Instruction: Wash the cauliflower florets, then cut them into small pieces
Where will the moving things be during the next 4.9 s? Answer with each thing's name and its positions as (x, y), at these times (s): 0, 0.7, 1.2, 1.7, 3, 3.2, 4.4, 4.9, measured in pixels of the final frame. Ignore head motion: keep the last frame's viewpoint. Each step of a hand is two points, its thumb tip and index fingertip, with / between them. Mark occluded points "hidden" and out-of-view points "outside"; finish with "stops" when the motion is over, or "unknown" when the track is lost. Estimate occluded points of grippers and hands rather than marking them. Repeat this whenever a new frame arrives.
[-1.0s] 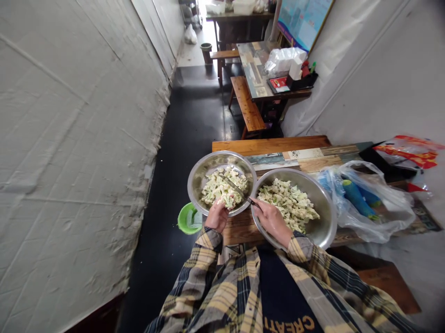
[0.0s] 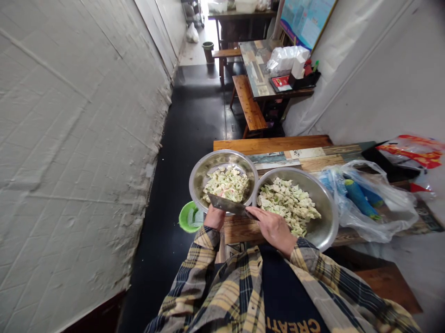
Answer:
steel cleaver with wooden handle: (231, 206) (236, 197) (227, 204) (228, 202) (253, 185) (277, 189) (330, 203) (340, 205)
left hand: (231, 203)/(227, 191) (231, 201)/(231, 193) (231, 199)/(230, 193) (229, 197)/(230, 192) (227, 190)/(222, 183) (228, 188)/(224, 182) (291, 212)/(287, 209) (290, 215)/(286, 211)
right hand: (259, 220)/(246, 209) (253, 211)/(246, 205) (254, 214)/(241, 205) (255, 213)/(243, 204) (267, 206)/(262, 202) (284, 207)/(279, 208) (334, 218)/(326, 221) (345, 222)/(334, 223)

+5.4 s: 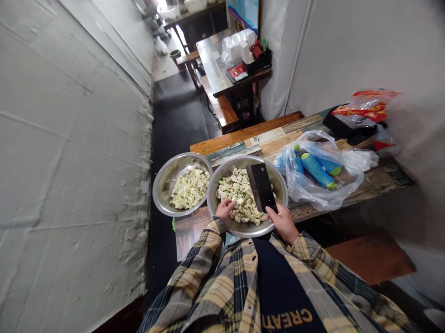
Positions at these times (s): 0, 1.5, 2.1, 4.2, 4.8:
steel cleaver with wooden handle: (262, 191) (251, 195) (238, 185) (248, 198) (238, 186)
left hand: (238, 202)/(234, 204) (226, 202)/(231, 201) (231, 199)/(231, 200) unknown
right hand: (266, 207)/(264, 208) (263, 213)/(260, 206) (244, 207)/(244, 195) (257, 209)/(252, 202) (240, 204)/(240, 200)

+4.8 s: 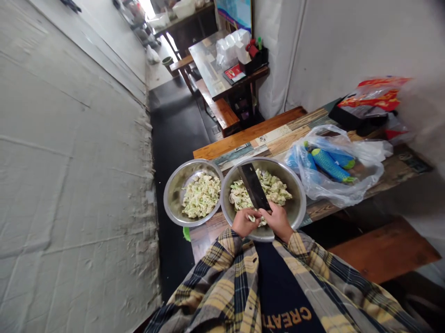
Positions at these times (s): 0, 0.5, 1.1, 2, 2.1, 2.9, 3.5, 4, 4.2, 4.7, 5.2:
steel cleaver with wooden handle: (255, 190) (261, 191) (257, 195) (261, 194) (261, 194) (260, 195) (274, 193) (272, 192) (272, 192) (276, 193) (273, 190)
white cauliflower floret: (252, 218) (202, 199) hidden hidden hidden hidden hidden hidden hidden hidden hidden
left hand: (261, 222)/(263, 221) (210, 199)/(206, 195) (238, 196)/(236, 199) (236, 192)/(238, 187) (239, 192)/(243, 190) unknown
right hand: (260, 208)/(259, 203) (267, 205)/(266, 204) (265, 209)/(263, 208) (268, 208)/(266, 208) (269, 208)/(266, 209) (267, 210)/(266, 212) (278, 206)/(277, 207) stops

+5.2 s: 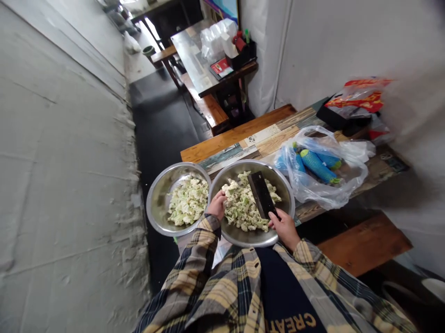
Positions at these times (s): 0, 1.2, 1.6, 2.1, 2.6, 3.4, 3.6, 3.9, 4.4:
steel cleaver with wooden handle: (262, 197) (262, 200) (258, 204) (240, 230) (245, 212) (258, 194) (255, 194) (239, 193) (176, 191)
large cauliflower floret: (229, 189) (230, 210) (234, 215) (235, 216) (235, 217) (237, 220) (233, 221) (215, 226) (187, 243)
small cauliflower piece: hidden hidden hidden hidden hidden (257, 215) (254, 217) (240, 217) hidden
left hand: (228, 199)/(229, 195) (234, 215)/(234, 205) (232, 210)/(235, 205) (226, 216)/(235, 211) (235, 205)/(240, 207) (230, 213)/(239, 211) (227, 218)/(233, 213) (207, 219)/(216, 218) (191, 248)/(191, 233)
right hand: (269, 213)/(267, 213) (271, 222)/(269, 226) (270, 225)/(265, 221) (269, 239)/(252, 223) (265, 226)/(256, 215) (253, 220)/(254, 210) (251, 223)/(252, 212) (236, 224)/(238, 211) (184, 215)/(188, 208)

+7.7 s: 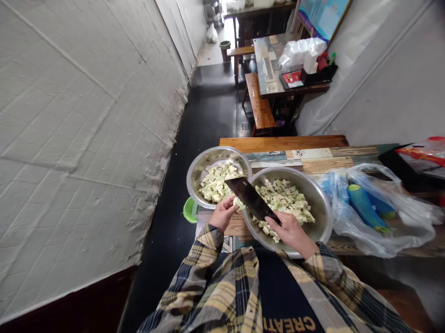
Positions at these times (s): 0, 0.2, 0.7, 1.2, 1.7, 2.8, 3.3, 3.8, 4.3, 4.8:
steel cleaver with wooden handle: (253, 201) (255, 198) (242, 205) (238, 198) (239, 176) (274, 191) (264, 217) (287, 216) (320, 201) (323, 203)
large cauliflower floret: (238, 203) (240, 206) (240, 200) (233, 202) (223, 194) (248, 197) (262, 202) (277, 208) (294, 214) (279, 206)
left hand: (240, 207)/(241, 195) (243, 209)/(245, 196) (242, 206)/(242, 193) (237, 202)/(239, 195) (218, 197)/(223, 185) (250, 201)/(250, 193) unknown
right hand: (267, 218)/(268, 225) (267, 216)/(272, 229) (263, 221)/(253, 211) (259, 213)/(250, 204) (244, 191)/(246, 196) (278, 211)/(276, 212) (296, 231)/(280, 214) (313, 231)/(301, 214) (327, 223)/(320, 222) (328, 224)/(322, 227)

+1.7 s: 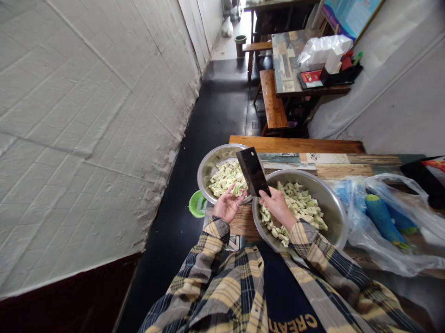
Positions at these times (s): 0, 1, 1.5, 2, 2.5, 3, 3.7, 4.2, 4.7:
steel cleaver with wooden handle: (254, 175) (293, 194) (282, 220) (304, 220) (341, 208) (345, 211) (320, 221) (376, 226) (366, 233)
large cauliflower floret: (237, 191) (265, 197) (280, 204) (297, 212) (315, 220) (297, 210) hidden hidden hidden
left hand: (233, 195)/(237, 183) (268, 202)/(268, 194) unknown
right hand: (260, 191)/(260, 196) (298, 216)/(294, 216) (314, 237)/(299, 219) (332, 240)/(320, 220) (349, 232)/(338, 230) (350, 234)/(341, 236) (335, 243)/(329, 243) (375, 245)/(365, 245) (371, 254)/(359, 256)

